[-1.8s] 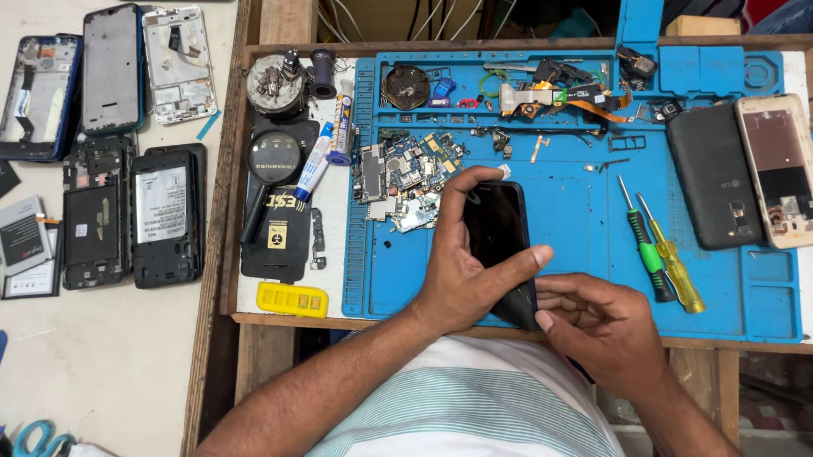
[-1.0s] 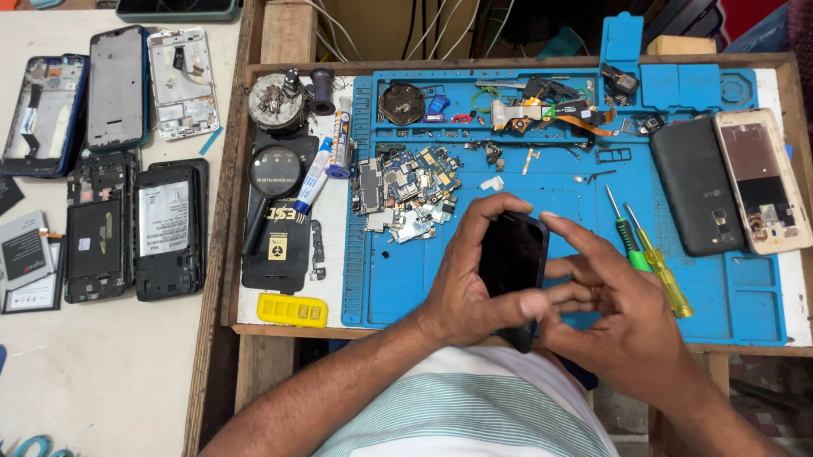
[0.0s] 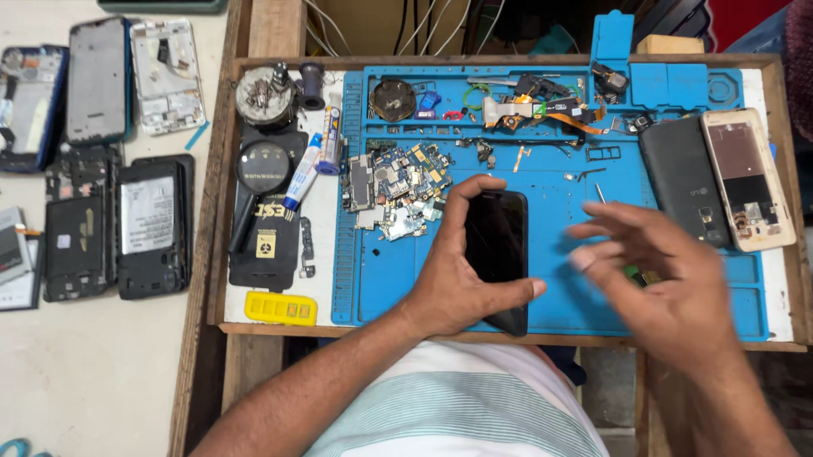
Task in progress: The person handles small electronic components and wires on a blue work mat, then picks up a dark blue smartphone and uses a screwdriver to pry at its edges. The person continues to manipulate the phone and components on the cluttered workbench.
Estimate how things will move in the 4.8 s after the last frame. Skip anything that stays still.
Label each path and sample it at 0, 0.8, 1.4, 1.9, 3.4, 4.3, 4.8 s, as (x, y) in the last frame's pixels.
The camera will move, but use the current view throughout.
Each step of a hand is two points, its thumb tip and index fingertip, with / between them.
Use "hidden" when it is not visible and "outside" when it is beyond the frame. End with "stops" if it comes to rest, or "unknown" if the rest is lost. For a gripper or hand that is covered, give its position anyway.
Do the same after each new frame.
dark blue smartphone: (498, 260) (488, 250) (485, 244) (514, 244) (529, 281) (533, 285) (537, 289)
yellow-handled screwdriver: hidden (661, 260) (613, 367) (608, 300) (677, 363) (663, 364) (668, 369)
left hand: (539, 292)/(501, 186) (532, 271)/(480, 179) (536, 266)/(479, 172) (551, 254)/(522, 166) (541, 301)/(527, 277) (564, 295)/(549, 286) (564, 293)/(538, 298)
right hand: (585, 265)/(594, 209) (648, 258)/(658, 237) (635, 364)/(590, 339) (600, 329)/(596, 298) (607, 321)/(634, 318) (592, 327)/(609, 315) (598, 335)/(614, 324)

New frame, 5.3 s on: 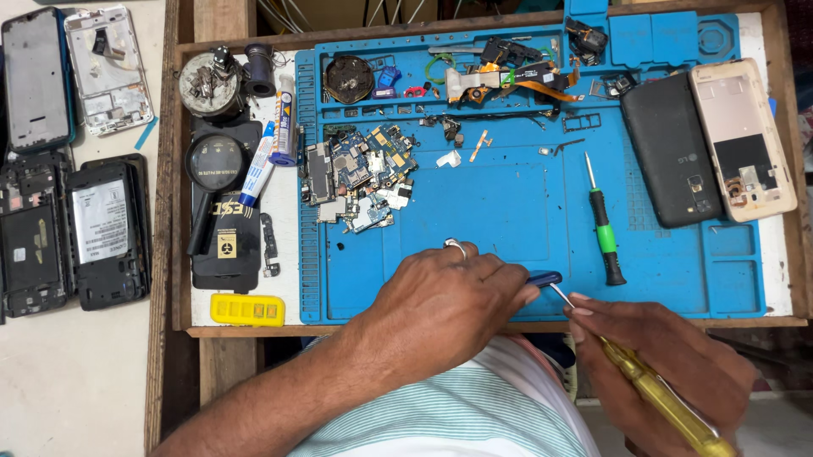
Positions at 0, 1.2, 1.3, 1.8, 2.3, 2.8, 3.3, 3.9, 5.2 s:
dark blue smartphone: (502, 284) (509, 279) (509, 283) (505, 285) (474, 288) (488, 295) (459, 268) (447, 252) (458, 258)
yellow-handled screwdriver: (642, 376) (666, 338) (675, 321) (688, 314) (589, 222) (479, 175) stops
left hand: (531, 298)/(499, 296) (506, 308)/(505, 288) (508, 314)/(507, 295) (535, 300)/(521, 289) (495, 310)/(495, 284) (488, 319)/(495, 290) (470, 266)/(391, 169) (489, 270)/(426, 171) (488, 272)/(447, 182)
right hand: (578, 319)/(589, 301) (586, 308)/(591, 299) (591, 314)/(592, 299) (603, 302)/(605, 285) (555, 259)/(575, 200) (542, 352)/(532, 289) (475, 329)/(498, 302) (488, 333)/(478, 302) (488, 335)/(482, 305)

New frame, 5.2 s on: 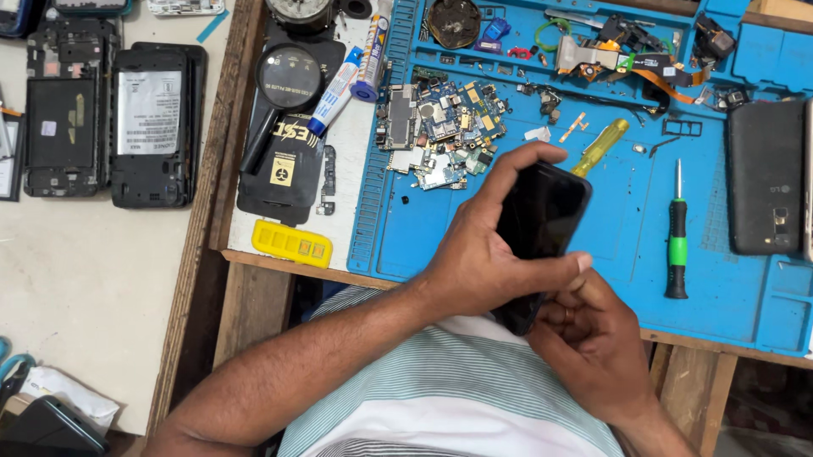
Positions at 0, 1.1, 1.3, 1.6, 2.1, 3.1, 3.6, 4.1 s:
dark blue smartphone: (533, 244) (535, 245) (547, 252) (542, 264) (556, 277) (549, 289) stops
left hand: (582, 268)/(557, 164) (587, 272)/(562, 162) (596, 282)/(576, 180) (594, 267)/(577, 184) (582, 260)/(582, 207) (579, 362)/(591, 221) (561, 369)/(582, 198) (559, 342)/(587, 210)
right hand: (533, 326)/(536, 296) (542, 325)/(546, 282) (539, 329)/(565, 254) (536, 334)/(566, 258) (559, 312)/(598, 223) (598, 300)/(601, 235) (562, 324)/(596, 218) (564, 319)/(597, 228)

